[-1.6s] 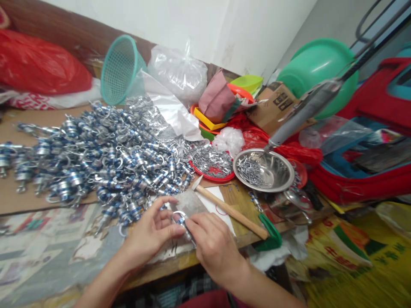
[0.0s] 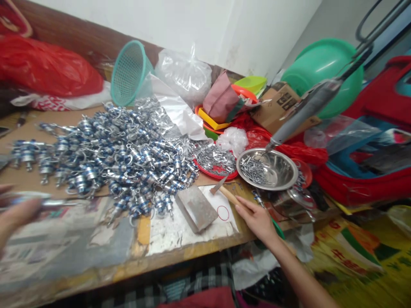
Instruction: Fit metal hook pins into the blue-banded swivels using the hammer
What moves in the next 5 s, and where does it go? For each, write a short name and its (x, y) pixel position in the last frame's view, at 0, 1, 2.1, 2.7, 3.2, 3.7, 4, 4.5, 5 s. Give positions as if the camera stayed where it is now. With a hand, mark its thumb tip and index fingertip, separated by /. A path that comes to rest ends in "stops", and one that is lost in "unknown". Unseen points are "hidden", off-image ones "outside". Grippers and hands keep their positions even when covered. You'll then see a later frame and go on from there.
blue-banded swivel with hook: hidden hidden (193, 213) (191, 213) (191, 219) (197, 228) stops
right hand: (237, 206)/(235, 197) (205, 160)/(204, 157) (212, 171)/(212, 168) (203, 209)/(205, 202) (202, 218)/(205, 209) (206, 226)/(208, 220) (203, 238)/(193, 236) (196, 233)/(196, 227) (210, 211)/(207, 214)

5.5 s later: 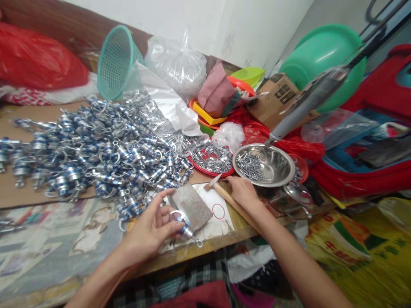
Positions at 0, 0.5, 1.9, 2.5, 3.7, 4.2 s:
wooden-handled hammer: (243, 213) (243, 213) (240, 241) (225, 207) (237, 220) (237, 220)
blue-banded swivel with hook: (185, 228) (185, 226) (185, 227) (186, 226) (188, 228) (196, 231)
left hand: (186, 219)/(177, 193) (184, 219)/(171, 193) (183, 220)/(170, 194) (182, 219)/(181, 218) (188, 228)/(194, 225) (189, 231)/(189, 235)
right hand: (233, 185)/(226, 182) (194, 214)/(181, 216) (235, 246)/(217, 224) (222, 191)/(216, 189) (195, 229)/(189, 227) (209, 243)/(194, 240)

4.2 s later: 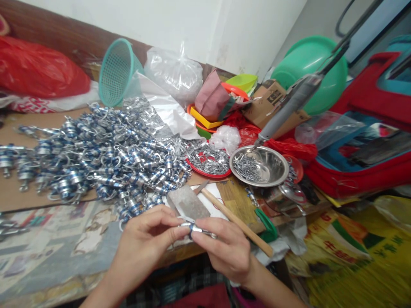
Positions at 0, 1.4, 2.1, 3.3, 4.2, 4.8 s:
wooden-handled hammer: (233, 219) (233, 219) (233, 219) (232, 230) (227, 205) (227, 205)
blue-banded swivel with hook: (193, 228) (181, 223) (179, 220) (181, 224) (182, 223) (188, 220)
left hand: (186, 228)/(186, 232) (182, 225)/(173, 191) (182, 225)/(173, 191) (182, 226)/(172, 190) (177, 218)/(180, 221) (180, 216)/(184, 214)
right hand: (205, 239)/(191, 235) (228, 189)/(220, 183) (188, 228)/(176, 222) (235, 239)/(221, 219) (206, 169)/(203, 170) (204, 167)/(204, 168)

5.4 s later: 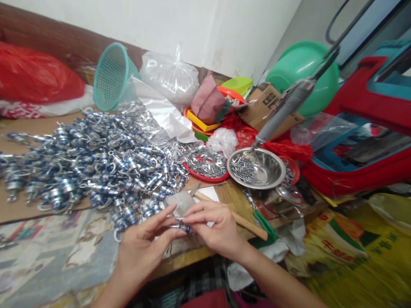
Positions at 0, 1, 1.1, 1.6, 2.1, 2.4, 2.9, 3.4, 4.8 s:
wooden-handled hammer: (238, 219) (238, 219) (238, 219) (238, 219) (238, 219) (238, 219) (238, 219) (238, 219) (229, 212)
left hand: (180, 227)/(176, 206) (177, 228)/(180, 229) (179, 230)/(179, 225) (181, 225)/(175, 202) stops
right hand: (191, 220)/(181, 226) (197, 238)/(181, 238) (192, 238)/(181, 236) (217, 175)/(214, 174) (210, 169)/(208, 169) (184, 217)/(181, 218) (176, 216)/(175, 219) (181, 214)/(179, 221) (217, 208)/(214, 203)

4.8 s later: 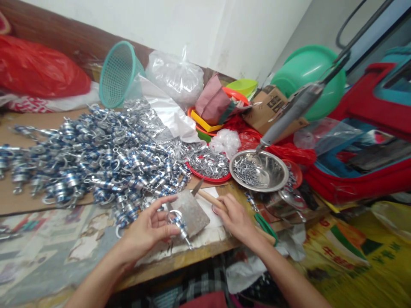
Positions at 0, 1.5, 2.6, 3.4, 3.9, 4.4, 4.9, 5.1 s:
blue-banded swivel with hook: (180, 228) outside outside hidden hidden hidden hidden hidden
blue-banded swivel with hook: hidden hidden hidden (178, 212) (178, 215) (187, 222) stops
left hand: (182, 226)/(177, 198) (78, 198)/(65, 195) unknown
right hand: (219, 209)/(216, 203) (203, 172)/(204, 165) (204, 178)/(201, 179) (185, 208)/(182, 213) (184, 212)/(180, 217) (187, 231)/(188, 214) (193, 227)/(188, 225) (195, 228)/(187, 224)

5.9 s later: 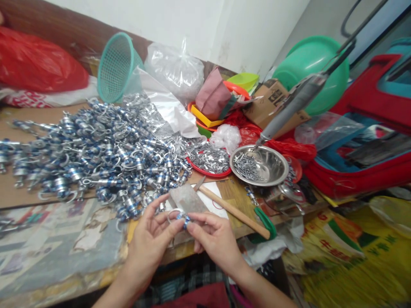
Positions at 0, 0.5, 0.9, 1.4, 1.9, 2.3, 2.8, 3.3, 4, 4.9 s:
blue-banded swivel with hook: (185, 222) (182, 222) (181, 223) (181, 223) (181, 222) (179, 218) (179, 221) (175, 224) (181, 230) (175, 230)
small flat metal pin: hidden hidden (210, 164) (203, 169) hidden hidden hidden (186, 210) stops
left hand: (185, 221)/(169, 196) (183, 216)/(175, 199) (183, 219)/(179, 215) (183, 227)/(176, 213) (183, 224)/(169, 207) (183, 221)/(169, 206) (184, 222)/(173, 204) (175, 217)/(173, 211) (177, 230)/(181, 220) (171, 225)/(171, 215)
right hand: (188, 223)/(184, 215) (211, 167)/(206, 164) (210, 166)/(209, 166) (207, 171)/(201, 169) (203, 221)/(185, 220) (200, 226)/(181, 222) (202, 222)/(184, 219) (191, 203)/(186, 206) (185, 221)/(186, 216) (179, 241)/(175, 232)

